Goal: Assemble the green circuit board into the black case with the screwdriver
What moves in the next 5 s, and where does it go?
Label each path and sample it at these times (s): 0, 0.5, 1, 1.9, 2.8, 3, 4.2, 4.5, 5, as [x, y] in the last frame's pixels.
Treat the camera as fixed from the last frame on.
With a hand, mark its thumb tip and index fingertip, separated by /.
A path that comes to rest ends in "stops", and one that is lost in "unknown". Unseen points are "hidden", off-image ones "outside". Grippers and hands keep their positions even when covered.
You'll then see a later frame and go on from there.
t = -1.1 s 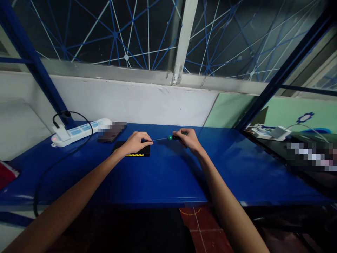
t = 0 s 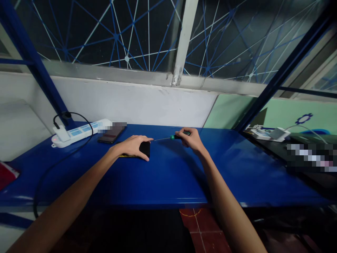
black case with yellow label: [133, 150] [131, 142] [132, 142] [134, 143] [133, 146] stops
green and black screwdriver: [173, 137] [172, 135] [171, 137] [171, 139] [171, 148] stops
left hand: [149, 159]/[155, 139] [146, 144]/[150, 126] [147, 145]/[151, 128] [150, 148]/[152, 133] [151, 153]/[154, 138] stops
right hand: [175, 132]/[180, 137] [175, 130]/[179, 135] [173, 131]/[178, 137] [175, 137]/[178, 137] [174, 143]/[178, 146] [173, 145]/[179, 148] [172, 146]/[177, 148] [172, 144]/[180, 151] [173, 142]/[181, 151]

